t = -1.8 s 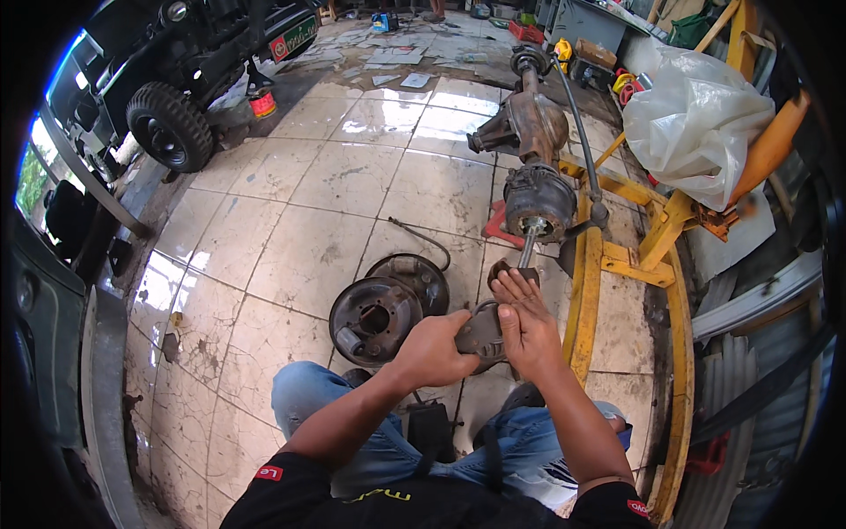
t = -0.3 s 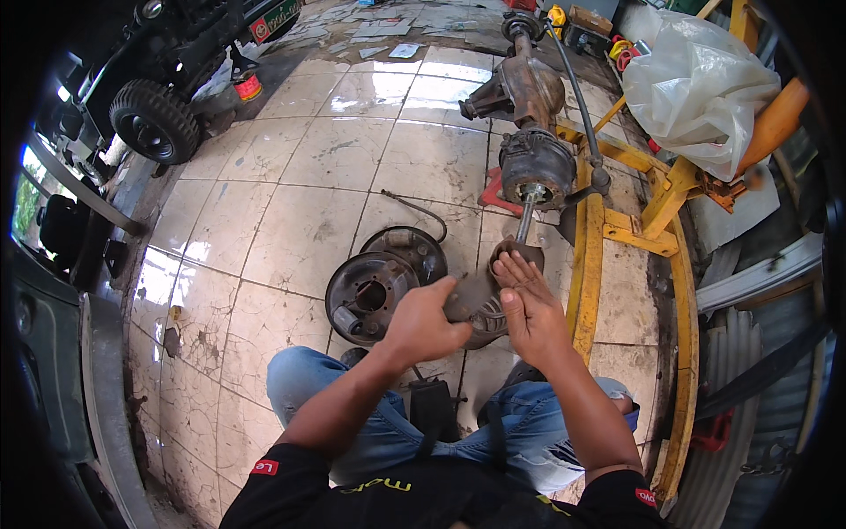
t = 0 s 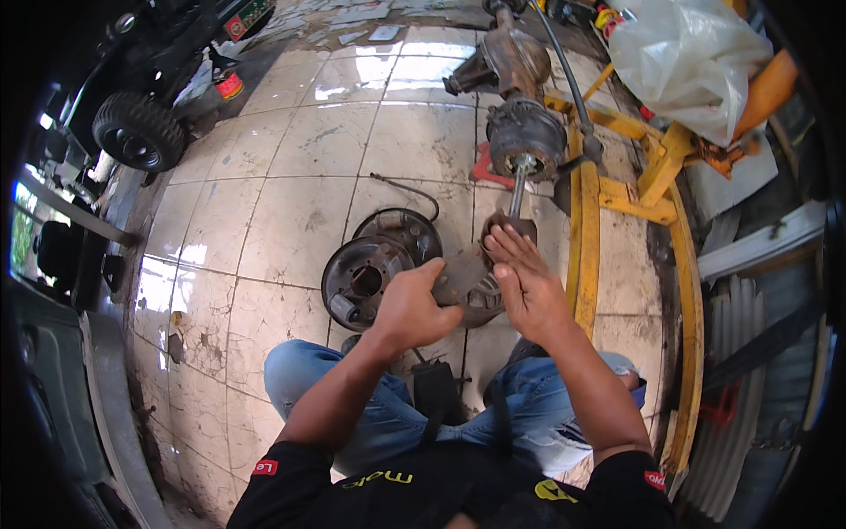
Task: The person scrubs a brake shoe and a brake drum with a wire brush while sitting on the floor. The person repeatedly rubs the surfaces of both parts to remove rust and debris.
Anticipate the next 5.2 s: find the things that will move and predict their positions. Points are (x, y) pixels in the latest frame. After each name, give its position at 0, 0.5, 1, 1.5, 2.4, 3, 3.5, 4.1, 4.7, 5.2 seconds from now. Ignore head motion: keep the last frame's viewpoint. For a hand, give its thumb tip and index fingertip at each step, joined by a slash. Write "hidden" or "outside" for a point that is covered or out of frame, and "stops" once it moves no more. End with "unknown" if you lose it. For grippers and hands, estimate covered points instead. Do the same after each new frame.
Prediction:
curved rusty brake shoe: (461, 275) (461, 281) (459, 284) (444, 262) (459, 283) stops
left hand: (456, 306)/(450, 279) (451, 308)/(445, 279) (456, 311)/(449, 285) (437, 296)/(430, 269) (444, 313)/(440, 286) (444, 308)/(439, 284) (445, 308)/(439, 286) (451, 309)/(441, 293) (443, 306)/(440, 286) (446, 310)/(440, 283)
right hand: (498, 264)/(489, 241) (490, 263)/(482, 239) (488, 258)/(476, 231) (489, 268)/(478, 240) (491, 253)/(481, 234) (487, 254)/(480, 227) (479, 277)/(481, 234) (504, 270)/(500, 224) (500, 275)/(497, 231) (512, 285)/(488, 235)

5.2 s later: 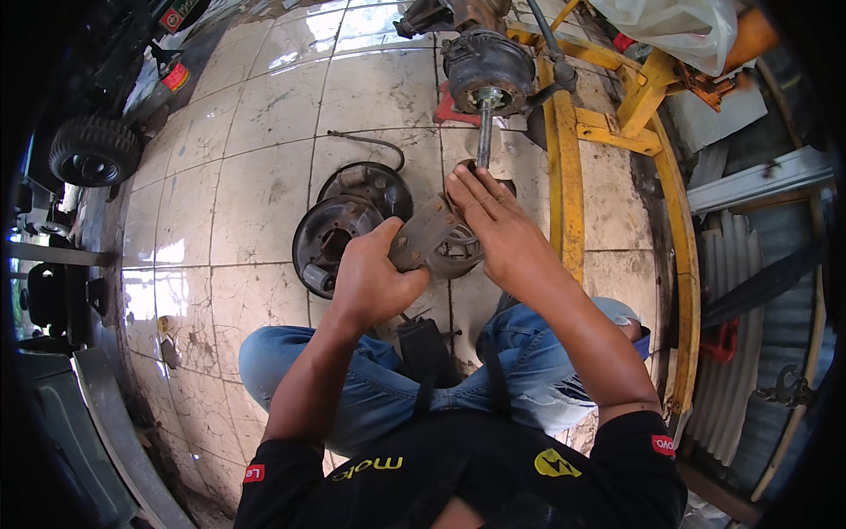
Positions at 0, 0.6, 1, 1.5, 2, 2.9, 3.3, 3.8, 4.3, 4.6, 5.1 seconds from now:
curved rusty brake shoe: (426, 233) (417, 221) (376, 232) (393, 224) (414, 230) (423, 220) (434, 240) (451, 252) (444, 245) (402, 200) (385, 213)
brown sandpaper sheet: (476, 183) (480, 175) (459, 223) (459, 235) (475, 237) (471, 198) (466, 209) (482, 210) (478, 218) (505, 193) (500, 206)
left hand: (415, 269)/(405, 240) (407, 253)/(399, 225) (324, 188)/(341, 196) (342, 195)/(372, 194) (362, 190)/(362, 189) (422, 256)/(416, 231) (428, 267)/(417, 240) (440, 280)/(431, 251) (435, 272)/(428, 242) (411, 222)/(400, 216) (391, 214)/(389, 215)
right hand: (488, 232)/(453, 179) (497, 211)/(476, 160) (475, 256)/(452, 207) (463, 203)/(447, 192) (476, 203)/(467, 186) (467, 232)/(447, 190) (475, 239)/(455, 192) (487, 226)/(473, 178) (487, 239)/(468, 190) (524, 230)/(506, 171) (527, 245)/(499, 184)

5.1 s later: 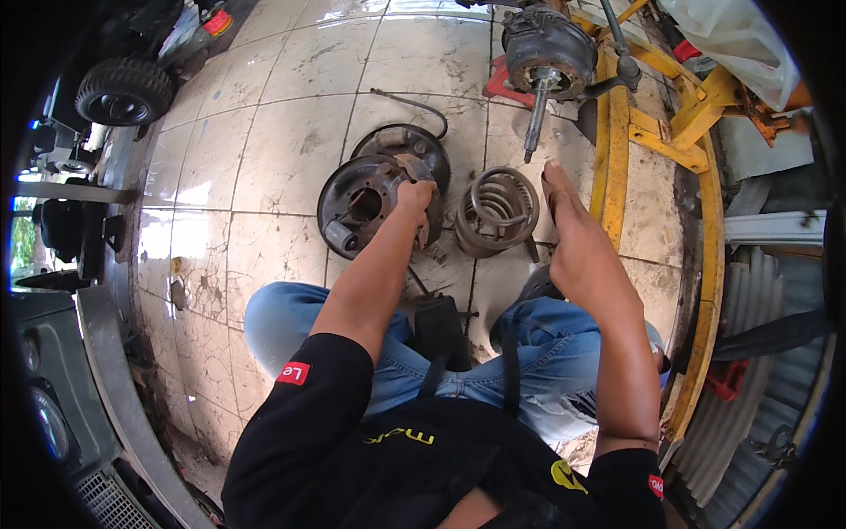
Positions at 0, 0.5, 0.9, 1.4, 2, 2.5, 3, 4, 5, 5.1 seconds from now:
brown sandpaper sheet: (550, 193) (566, 195) (559, 192) (550, 189) (540, 185) (530, 173) (553, 246) (546, 255) (569, 249) (577, 246)
round black brake backing plate with hose: (366, 205) (366, 205) (372, 205) (363, 198) (367, 117) (460, 187) (503, 192) (506, 197) (509, 187) (509, 189)
left hand: (429, 181)/(426, 181) (318, 125)/(314, 117) (336, 221)/(347, 234) (312, 210)/(323, 219) (338, 84)/(319, 87) (457, 118)/(432, 104) (488, 253)/(493, 249) (487, 271)/(481, 250) (432, 194)/(437, 198) (433, 195)/(438, 199)
right hand: (571, 240)/(553, 170) (587, 238)/(567, 175) (588, 246)/(562, 179) (589, 240)/(562, 178) (554, 209)/(552, 149) (559, 142)/(537, 138) (563, 204)/(553, 189) (547, 235)/(550, 228) (584, 219)/(573, 211) (594, 222)/(583, 215)

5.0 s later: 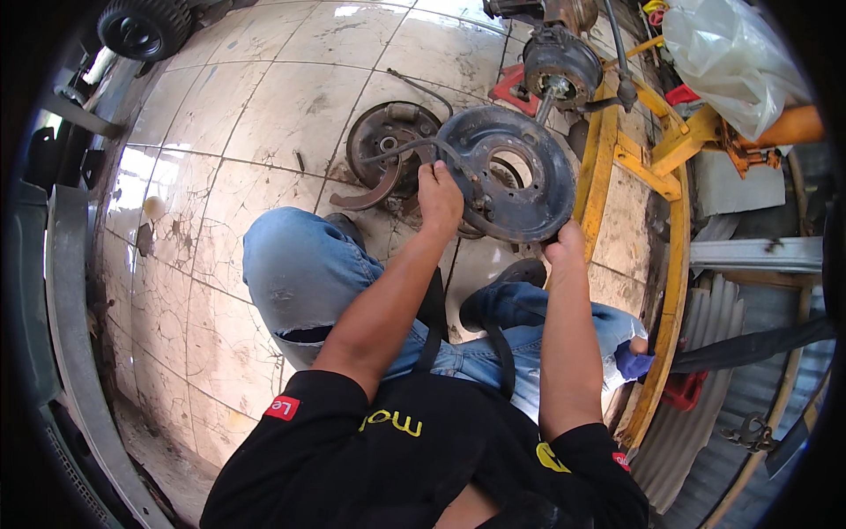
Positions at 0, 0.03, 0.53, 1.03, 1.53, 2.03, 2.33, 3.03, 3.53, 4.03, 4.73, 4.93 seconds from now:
brown sandpaper sheet: (550, 241) (557, 239) (514, 165) (492, 142) (501, 136) (498, 138) (503, 126) hidden hidden hidden hidden hidden
round black brake backing plate with hose: (506, 172) (505, 174) (507, 172) (501, 175) (505, 179) (503, 178) (501, 178) (488, 183) (501, 182) stops
wooden-handled wire brush: hidden hidden hidden hidden hidden hidden hidden hidden hidden (627, 206) (525, 209) (516, 197)
left hand: (439, 162)/(441, 170) (440, 163)/(441, 171) (438, 158)/(444, 157) (434, 166)/(440, 166) (434, 165)/(439, 169) (430, 166)/(438, 168) (429, 163)/(439, 165) (409, 170)/(420, 168) (422, 161)/(443, 161) (434, 171)/(437, 165) (436, 150)/(438, 151) (445, 153)/(446, 156)
right hand: (567, 214)/(557, 207) (576, 219)/(565, 212) (535, 147)/(535, 141) (489, 168)/(484, 149) (497, 160)/(490, 135) (490, 168)/(489, 140) (517, 138)/(516, 129) (516, 228)/(521, 222) (525, 237)/(535, 229) (633, 236)/(632, 231) (543, 251)/(548, 231) (526, 236)/(535, 204)

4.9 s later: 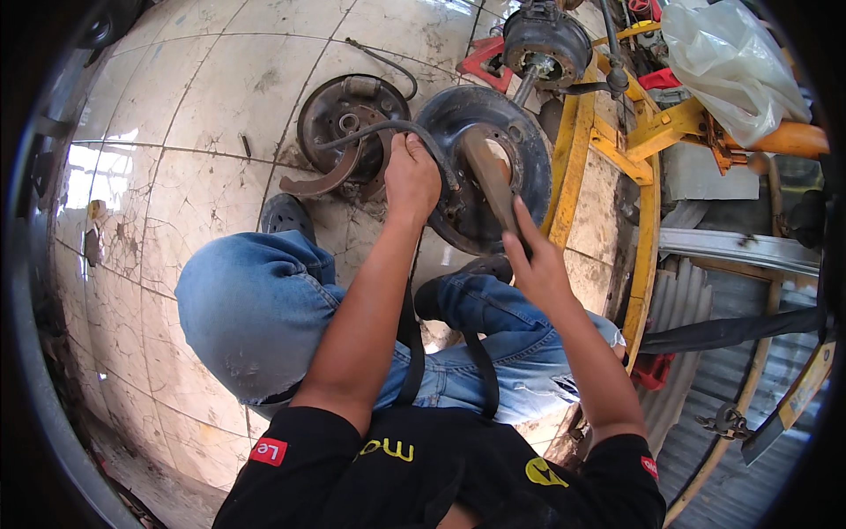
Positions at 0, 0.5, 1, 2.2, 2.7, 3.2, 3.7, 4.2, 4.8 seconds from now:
wooden-handled wire brush: (496, 189) (487, 201) (489, 203) (491, 208) (520, 246) (553, 223) (504, 124) (480, 143) (524, 136)
left hand: (413, 136)/(412, 138) (404, 133)/(405, 137) (400, 133)/(404, 139) (401, 129)/(400, 130) (400, 128)/(394, 128) stops
right hand: (506, 233)/(516, 196) (502, 246)/(511, 205) (502, 248)/(512, 206) (500, 252)/(520, 216) (545, 283)/(545, 245) (571, 254)/(571, 219) (521, 163)/(523, 129) (512, 183)/(518, 149) (522, 175)/(529, 143)

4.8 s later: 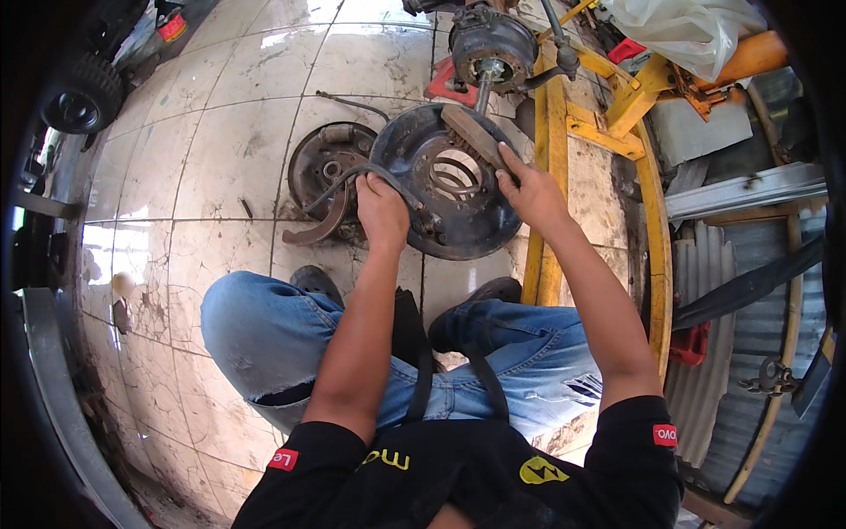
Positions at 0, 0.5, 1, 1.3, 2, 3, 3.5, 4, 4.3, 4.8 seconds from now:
brown sandpaper sheet: hidden hidden hidden hidden hidden hidden hidden hidden (487, 198) (516, 174)
round black brake backing plate with hose: (451, 177) (451, 177) (455, 178) (445, 180) (454, 178) (447, 176) (444, 175) (434, 177) (426, 186) (437, 186)
wooden-handled wire brush: (481, 143) (506, 141) (499, 108) (396, 129) (516, 175) (481, 235) (571, 169) hidden hidden hidden
left hand: (368, 173)/(364, 173) (369, 171)/(369, 171) (373, 172)/(371, 171) (364, 175)/(366, 173) (373, 172)/(378, 172) (363, 172)/(358, 171) (359, 172)/(360, 170) (348, 171)/(359, 165) (342, 181)/(358, 174) (344, 188)/(365, 178)
right hand: (489, 180)/(489, 147) (523, 173)/(527, 144) (494, 139)/(504, 115) (429, 160)/(432, 128) (520, 214)/(533, 186) (541, 227)/(515, 206) (572, 202)/(582, 179) (476, 255)/(478, 250) (477, 210)/(475, 224) (522, 168)/(517, 173)

